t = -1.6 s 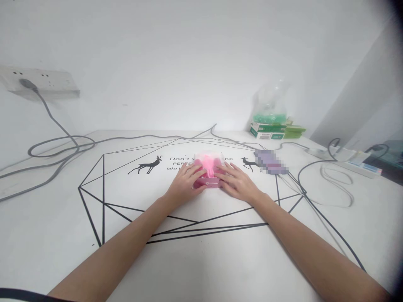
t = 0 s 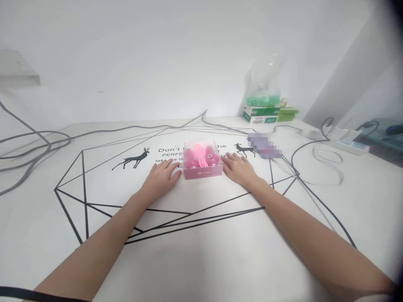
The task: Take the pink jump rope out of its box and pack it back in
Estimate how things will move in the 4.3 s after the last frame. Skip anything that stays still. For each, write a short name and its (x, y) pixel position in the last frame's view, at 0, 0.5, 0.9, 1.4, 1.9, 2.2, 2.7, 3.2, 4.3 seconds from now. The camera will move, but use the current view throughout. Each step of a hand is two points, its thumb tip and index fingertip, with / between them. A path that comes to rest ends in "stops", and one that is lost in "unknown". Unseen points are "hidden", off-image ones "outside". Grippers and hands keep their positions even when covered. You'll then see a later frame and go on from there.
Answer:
left hand: (179, 171)/(180, 164) (180, 172)/(180, 164) (180, 172)/(180, 165) (204, 167)/(202, 155) (200, 175)/(202, 161) (192, 169)/(197, 165) (213, 171)/(204, 158) (203, 172)/(204, 168) (194, 173)/(200, 164)
right hand: (223, 164)/(220, 158) (223, 164)/(220, 160) (224, 163)/(220, 159) (223, 160)/(214, 151) (218, 167)/(211, 159) (216, 170)/(208, 165) (216, 165)/(209, 155) (218, 165)/(209, 158) (219, 163)/(211, 157)

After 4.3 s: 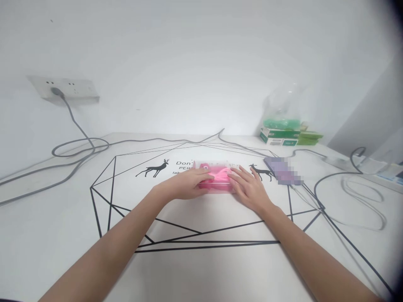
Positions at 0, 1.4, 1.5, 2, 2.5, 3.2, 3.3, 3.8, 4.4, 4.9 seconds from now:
clear plastic box with pink trim: (213, 178) (209, 185) (208, 186) (211, 184) (210, 184) (210, 185) (211, 184) (208, 184) stops
pink jump rope with bear handles: (217, 176) (215, 182) (215, 183) (217, 184) (219, 184) (220, 184) (220, 185) (208, 183) (208, 180) (210, 179)
left hand: (209, 189)/(216, 181) (219, 194)/(219, 164) (220, 194)/(222, 165) (226, 195)/(226, 172) (227, 196)/(228, 177) (228, 198)/(226, 175) (231, 199)/(227, 173) (243, 203)/(232, 175) (235, 206)/(232, 183) (222, 201)/(230, 192)
right hand: (234, 183)/(227, 176) (229, 192)/(221, 176) (229, 192)/(221, 178) (240, 186)/(228, 175) (238, 180)/(231, 172) (234, 193)/(228, 173) (232, 196)/(228, 171) (228, 198)/(224, 176) (233, 188)/(225, 173) (233, 175)/(226, 163)

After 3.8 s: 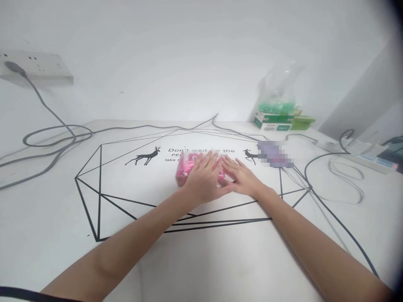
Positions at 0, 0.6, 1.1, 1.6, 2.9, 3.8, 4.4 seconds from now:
left hand: (235, 186)/(224, 160) (227, 190)/(225, 168) (214, 186)/(222, 176) (221, 191)/(225, 168) (236, 201)/(243, 189) (239, 208)/(236, 189) (238, 206)/(241, 191)
right hand: (221, 183)/(216, 161) (225, 173)/(218, 159) (225, 160)/(219, 149) (222, 164)/(215, 146) (221, 177)/(213, 156) (219, 176)/(213, 156) (215, 176)/(212, 153)

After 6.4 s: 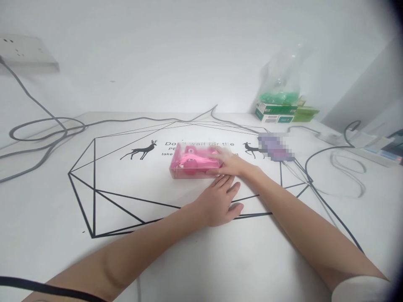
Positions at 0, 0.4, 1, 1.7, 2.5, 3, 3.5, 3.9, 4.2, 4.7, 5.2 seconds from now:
clear plastic box with pink trim: (196, 162) (195, 163) (193, 161) (193, 161) (193, 161) (194, 161) (193, 158) (193, 158) (193, 156) (191, 151) (181, 146)
pink jump rope with bear handles: (200, 160) (201, 161) (200, 161) (203, 161) (209, 160) (217, 161) (219, 159) (221, 158) (223, 156) (229, 149) (232, 135)
left hand: (241, 207)/(240, 186) (242, 206)/(239, 186) (242, 206)/(239, 186) (241, 205)/(240, 185) (241, 207)/(239, 185) (241, 207)/(239, 185) (240, 205)/(239, 185) (244, 202)/(239, 182) (245, 199)/(241, 181) (241, 192)/(240, 177) (245, 204)/(245, 186)
right hand: (209, 173)/(203, 157) (212, 174)/(205, 156) (211, 173)/(205, 156) (212, 173)/(204, 158) (216, 174)/(207, 158) (222, 172)/(225, 165) unknown

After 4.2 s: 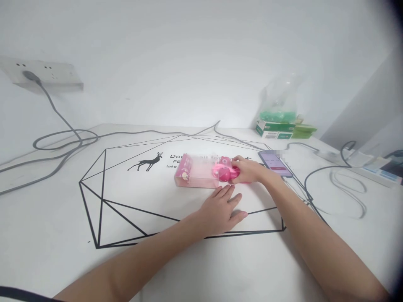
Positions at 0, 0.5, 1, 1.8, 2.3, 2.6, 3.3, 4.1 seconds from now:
pink jump rope with bear handles: (226, 170) (231, 164) (234, 152) (215, 149) (212, 147) (206, 146) (205, 151) (207, 156)
left hand: (246, 215)/(242, 196) (242, 208)/(241, 192) (247, 220)/(246, 202) (222, 154)/(203, 136) (216, 160)/(200, 129) (208, 150)/(197, 125) (200, 150)/(191, 127) (208, 151)/(197, 132)
right hand: (232, 183)/(233, 173) (238, 175)/(238, 168) (239, 167)/(240, 159) (216, 166)/(217, 150) (213, 170)/(210, 150) (217, 154)/(207, 143) (214, 155)/(211, 157) (204, 174)/(201, 162)

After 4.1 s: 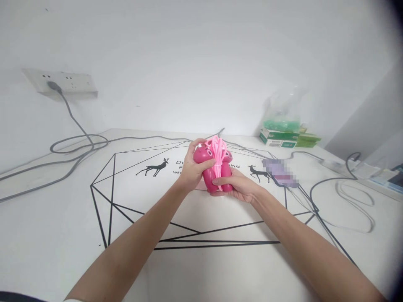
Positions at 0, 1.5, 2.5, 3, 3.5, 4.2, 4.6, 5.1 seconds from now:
left hand: (217, 161)/(206, 142) (204, 155)/(199, 136) (210, 155)/(203, 138) (190, 140)/(198, 134) (213, 152)/(211, 142) (210, 153)/(207, 144) (210, 154)/(209, 145) (214, 156)/(209, 147)
right hand: (213, 182)/(209, 170) (228, 177)/(217, 172) (214, 183)/(211, 173) (217, 180)/(216, 173) (218, 179)/(214, 170) (227, 182)/(216, 173) (227, 186)/(216, 175) (218, 182)/(212, 175)

